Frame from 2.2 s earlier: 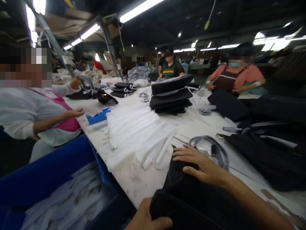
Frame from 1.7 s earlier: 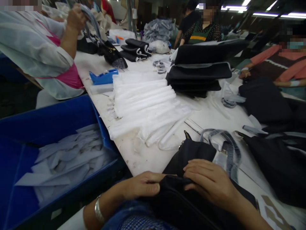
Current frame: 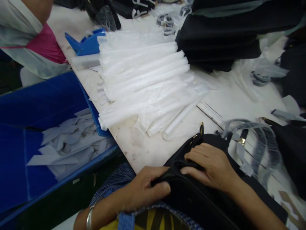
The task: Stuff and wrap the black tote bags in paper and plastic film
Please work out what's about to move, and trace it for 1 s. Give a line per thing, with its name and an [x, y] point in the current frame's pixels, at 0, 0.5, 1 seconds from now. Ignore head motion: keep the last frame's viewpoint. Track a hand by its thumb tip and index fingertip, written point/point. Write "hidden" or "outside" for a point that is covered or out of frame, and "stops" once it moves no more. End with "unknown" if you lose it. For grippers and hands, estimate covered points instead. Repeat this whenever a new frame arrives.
black tote bag: [210, 188] [199, 185] [204, 180]
left hand: [172, 179]/[178, 180] [171, 210]/[178, 188] [164, 175]/[167, 165]
right hand: [180, 167]/[185, 161] [170, 149]/[171, 158] [157, 155]/[152, 147]

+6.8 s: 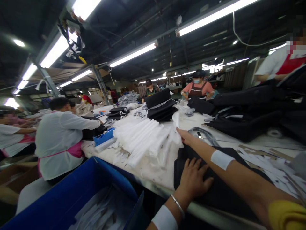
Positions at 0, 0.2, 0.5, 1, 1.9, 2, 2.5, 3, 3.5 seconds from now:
translucent white wrapping strip: hidden [200, 118] [220, 114] [216, 157] hidden hidden hidden hidden hidden
left hand: [213, 179]/[208, 166] [201, 168]/[199, 159] [206, 166]/[198, 160] [205, 165]/[199, 162] [159, 139]/[161, 138] [152, 140]/[154, 136] [185, 163]/[184, 149] [184, 165]/[179, 155] [182, 164]/[178, 159]

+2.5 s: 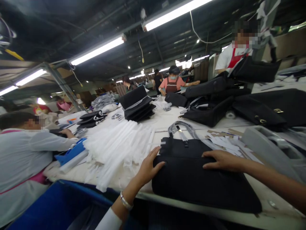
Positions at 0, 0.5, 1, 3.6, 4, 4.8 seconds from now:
black tote bag: [198, 174] [198, 173] [195, 172] [187, 166] [188, 169] [188, 168]
left hand: [162, 162]/[161, 148] [162, 164]/[158, 154] [160, 163]/[157, 158] unknown
right hand: [204, 167]/[201, 161] [204, 164]/[202, 159] [233, 169]/[230, 156] [176, 167]/[171, 157] [182, 170]/[174, 160] [246, 183]/[230, 166]

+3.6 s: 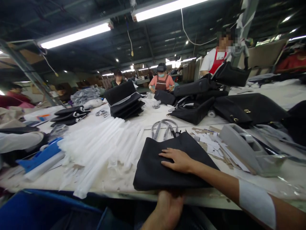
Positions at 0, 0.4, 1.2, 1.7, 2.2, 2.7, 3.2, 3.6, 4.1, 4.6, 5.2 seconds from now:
black tote bag: [173, 163] [175, 165] [174, 165] [173, 165] [173, 167] [172, 166] [172, 166] [172, 166] [173, 166] [175, 165] [181, 165]
translucent white wrapping strip: hidden hidden [220, 166] [248, 143] [231, 167] [220, 157] [237, 147] [234, 151] [215, 141] [180, 158] [179, 162]
right hand: [163, 165]/[159, 155] [169, 167]/[161, 158] [223, 174]/[211, 160] [260, 136]/[252, 123] [233, 165]/[229, 174] [211, 150]/[210, 151] [250, 138]/[250, 141] [225, 157]/[224, 153] [212, 139]/[210, 133] [168, 171]/[162, 162] [164, 176]/[160, 163]

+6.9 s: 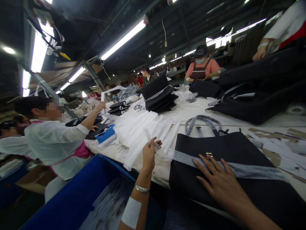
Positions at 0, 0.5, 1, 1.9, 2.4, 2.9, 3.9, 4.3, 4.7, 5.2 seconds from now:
black tote bag: [227, 172] [228, 175] [234, 174] [223, 169] [224, 167] [225, 169] [218, 168] stops
translucent white wrapping strip: [220, 167] [220, 168] [225, 167] [217, 164] [218, 163] [221, 162] [215, 164] [213, 164] stops
left hand: [154, 138]/[157, 138] [146, 139]/[150, 134] [181, 143]/[183, 137] [192, 148]/[195, 143] [175, 146]/[180, 139] [175, 146]/[181, 141] [214, 170]/[210, 154] [216, 173]/[211, 154] [217, 175]/[211, 153] [208, 175]/[210, 165]
right hand: [199, 175]/[194, 161] [200, 176]/[189, 163] [203, 177]/[187, 163] [183, 176]/[175, 167] [183, 172]/[175, 168] [194, 158]/[185, 154] [213, 185]/[208, 182] [217, 163]/[209, 155] [221, 165]/[215, 165] [224, 164]/[216, 164]

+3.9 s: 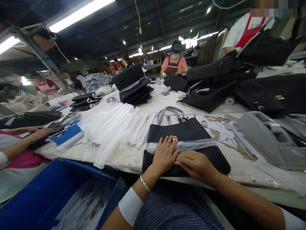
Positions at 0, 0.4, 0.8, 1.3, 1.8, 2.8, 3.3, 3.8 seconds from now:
black tote bag: [183, 148] [181, 148] [181, 147] [182, 148] [181, 147] [172, 139] [175, 143] [178, 147]
translucent white wrapping strip: [181, 146] [179, 146] [179, 147] [178, 147] [177, 148] [165, 147] [170, 147] [175, 147]
left hand: [180, 151]/[178, 138] [181, 153]/[178, 138] [182, 154]/[178, 137] [175, 156]/[177, 147] [176, 157]/[176, 147] [177, 160]/[176, 149] unknown
right hand: [179, 162]/[175, 161] [182, 144]/[177, 139] [185, 145]/[181, 146] [187, 144]/[182, 145] [185, 146]/[179, 147] unknown

